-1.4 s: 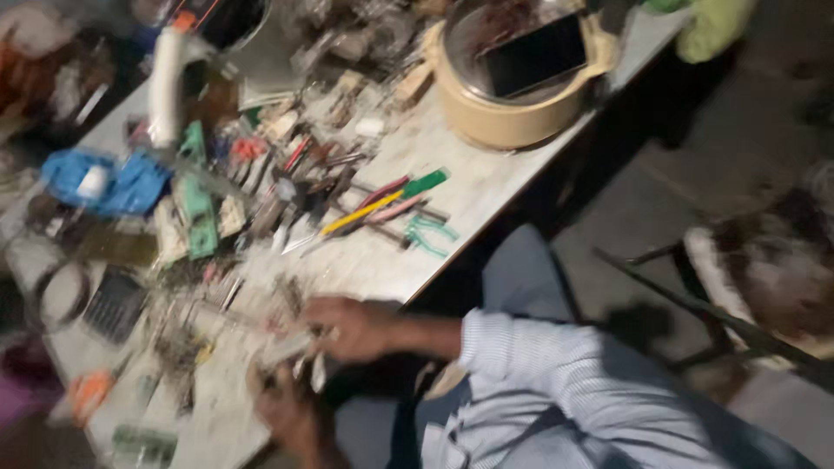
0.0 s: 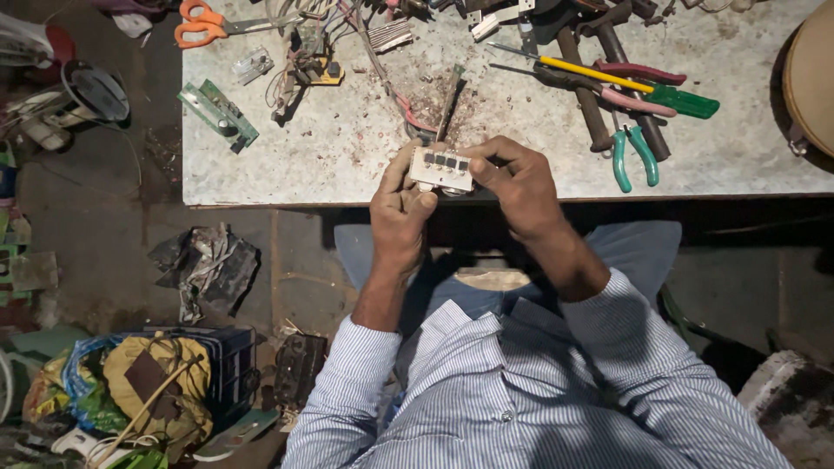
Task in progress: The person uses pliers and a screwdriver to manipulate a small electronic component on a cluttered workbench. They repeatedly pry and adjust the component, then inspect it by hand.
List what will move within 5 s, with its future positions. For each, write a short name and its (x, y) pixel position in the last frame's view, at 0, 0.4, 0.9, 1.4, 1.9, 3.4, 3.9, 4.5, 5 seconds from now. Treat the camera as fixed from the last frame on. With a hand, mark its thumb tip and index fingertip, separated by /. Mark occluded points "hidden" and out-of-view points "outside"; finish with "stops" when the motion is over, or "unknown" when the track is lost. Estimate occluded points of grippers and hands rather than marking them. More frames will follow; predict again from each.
small white electrical switch component: (442, 169) (427, 170) (438, 169) (433, 168) (422, 170) (420, 166) (401, 144) (417, 109) (411, 117)
yellow screwdriver with green handle: (623, 82) (623, 82) (623, 82) (623, 82) (623, 82) (676, 47) (529, 206) (511, 208) (504, 209)
left hand: (433, 193)/(415, 142) (434, 179)/(406, 151) (432, 178)/(412, 155) (428, 177)/(417, 147) (425, 175)/(419, 146) (392, 153)/(417, 139) (420, 158)/(412, 124) (427, 131)/(419, 93) (435, 133)/(416, 90)
right hand: (472, 165)/(464, 159) (458, 188)/(445, 178) (472, 178)/(441, 188) (454, 186)/(441, 181) (442, 201)/(438, 184) (741, 132)/(729, 133) (590, 266)/(590, 228) (560, 264)/(561, 233) (553, 265)/(552, 238)

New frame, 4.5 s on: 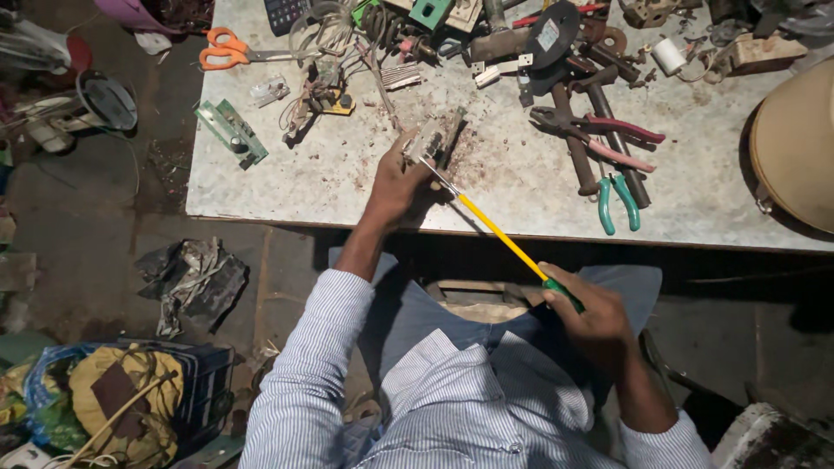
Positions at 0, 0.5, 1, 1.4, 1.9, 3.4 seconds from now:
small white electrical switch component: (424, 143) (418, 150) (415, 152) (416, 151) (420, 151) (402, 170)
left hand: (432, 164)/(427, 129) (439, 166)/(425, 126) (438, 164)/(424, 128) (439, 162)/(424, 128) (411, 169)/(424, 126) (393, 153)/(414, 148)
right hand: (548, 296)/(550, 266) (541, 296)/(541, 270) (544, 298)/(544, 270) (546, 299)/(545, 270) (557, 305)/(556, 277) (579, 289)/(573, 260)

